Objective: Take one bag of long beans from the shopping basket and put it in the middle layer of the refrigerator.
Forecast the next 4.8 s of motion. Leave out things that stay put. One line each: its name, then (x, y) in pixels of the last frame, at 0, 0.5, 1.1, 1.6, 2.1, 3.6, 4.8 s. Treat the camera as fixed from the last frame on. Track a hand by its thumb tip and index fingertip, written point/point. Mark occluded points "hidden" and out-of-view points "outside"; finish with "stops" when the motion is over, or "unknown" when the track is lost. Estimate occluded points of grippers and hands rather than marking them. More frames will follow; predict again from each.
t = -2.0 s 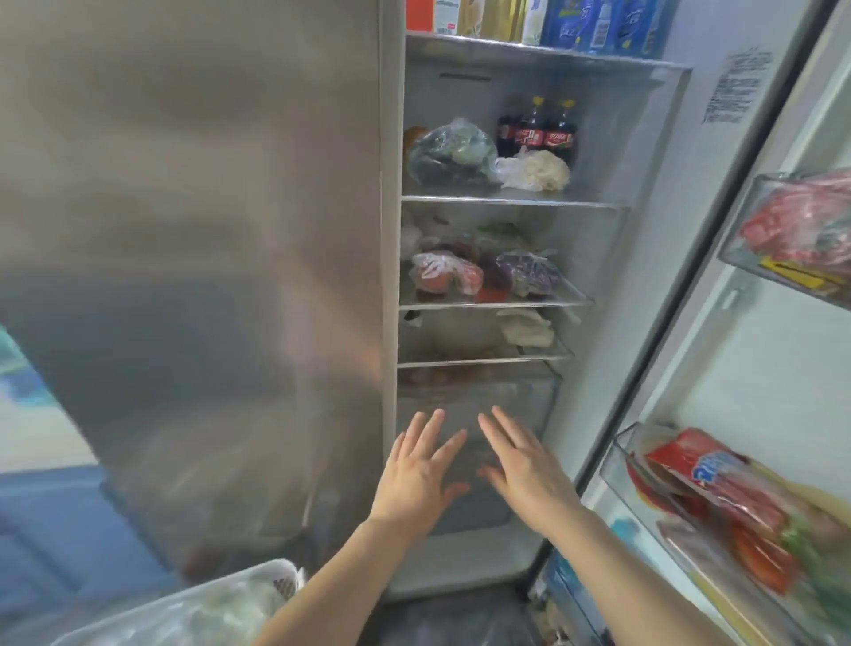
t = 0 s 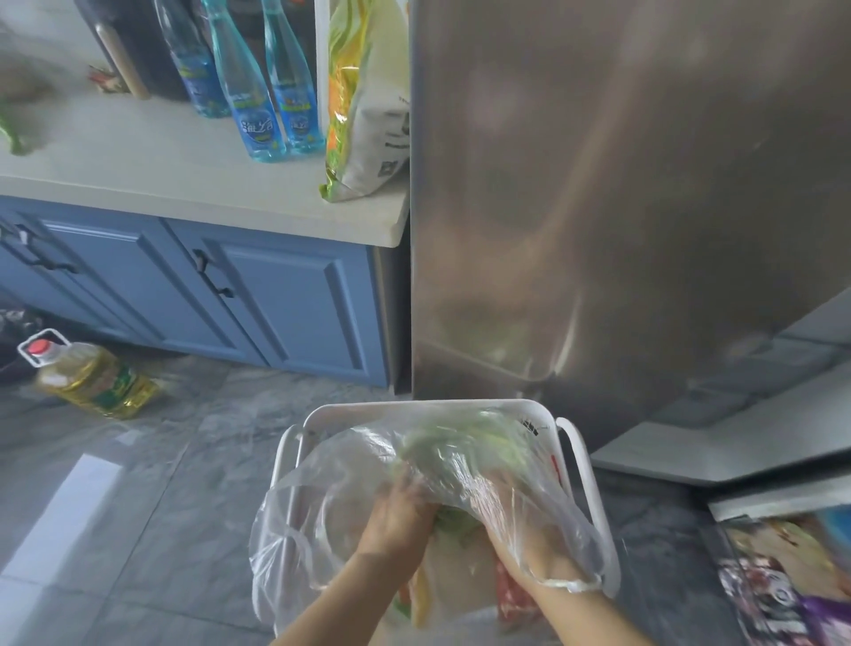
bag of long green beans: hidden (429, 561) (435, 570) (436, 572) (438, 579) outside hidden

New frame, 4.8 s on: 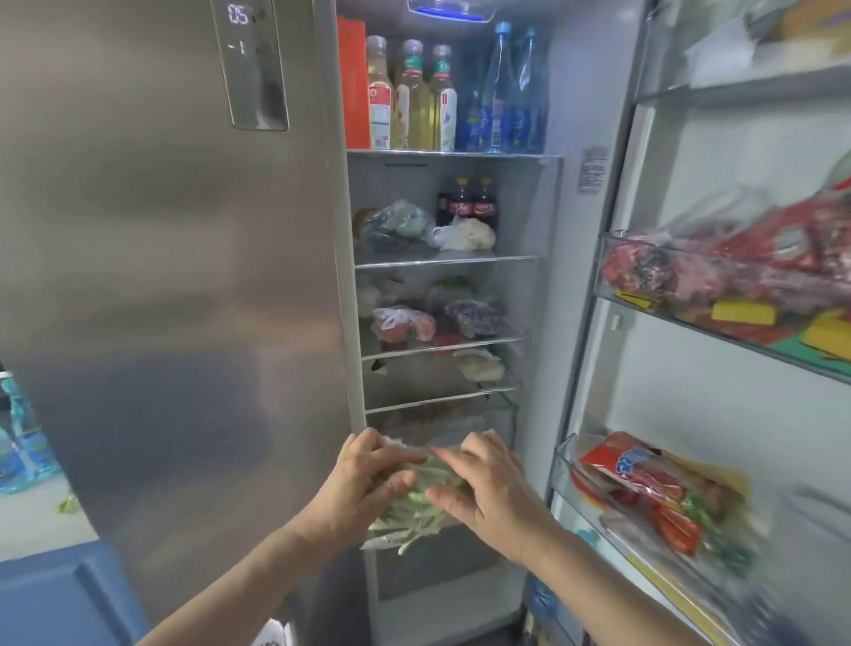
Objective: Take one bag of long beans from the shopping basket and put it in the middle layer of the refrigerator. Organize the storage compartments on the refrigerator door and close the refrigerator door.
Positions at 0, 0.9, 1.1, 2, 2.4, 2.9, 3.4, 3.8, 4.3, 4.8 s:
bag of long green beans: (416, 495) (461, 232) (456, 222) (452, 234) stops
right-hinged steel refrigerator door: (731, 366) (731, 366) (731, 366) (731, 366) (731, 366) (731, 366) (731, 366) (731, 366) (731, 366) outside
left hand: (417, 475)/(429, 455) (460, 235)/(457, 216) (455, 226)/(449, 213) (447, 235)/(436, 227) (445, 236)/(434, 227) (456, 278)/(446, 256) (446, 399)/(437, 370) (539, 460)/(524, 423) outside outside
right hand: (425, 487)/(433, 445) (463, 239)/(470, 224) (459, 230)/(466, 224) (453, 233)/(452, 231) (454, 234)/(453, 229) (458, 266)/(466, 250) (448, 371)/(461, 350) (536, 450)/(540, 410) outside outside

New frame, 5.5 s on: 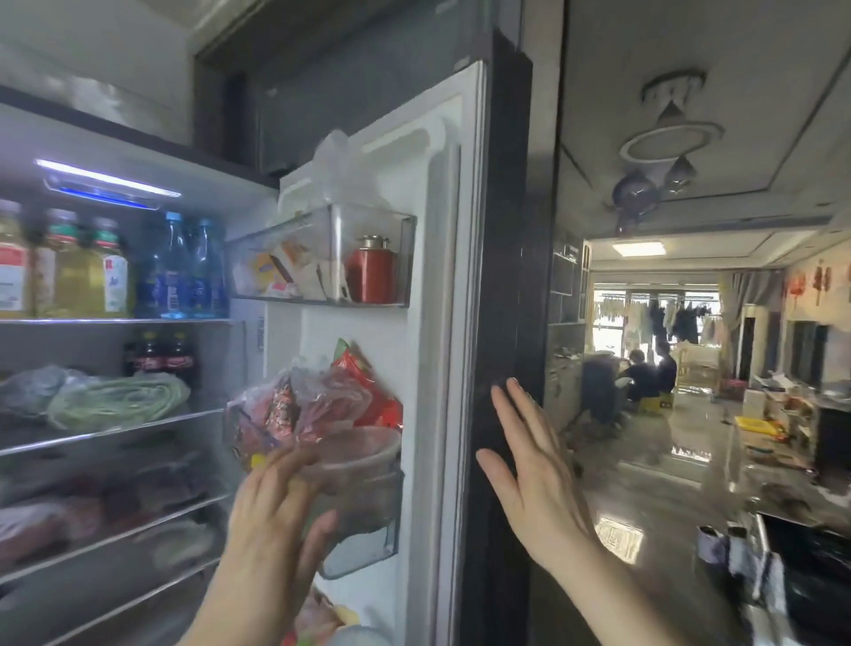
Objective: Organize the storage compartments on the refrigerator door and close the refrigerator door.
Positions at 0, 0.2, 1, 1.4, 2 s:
right-hinged steel refrigerator door: (386, 393) (327, 388) (190, 401) (194, 377) (201, 372)
left hand: (336, 499)/(335, 481) (188, 516)/(207, 487) outside outside outside
right hand: (484, 449)/(497, 385) (383, 462)/(397, 385) outside outside outside

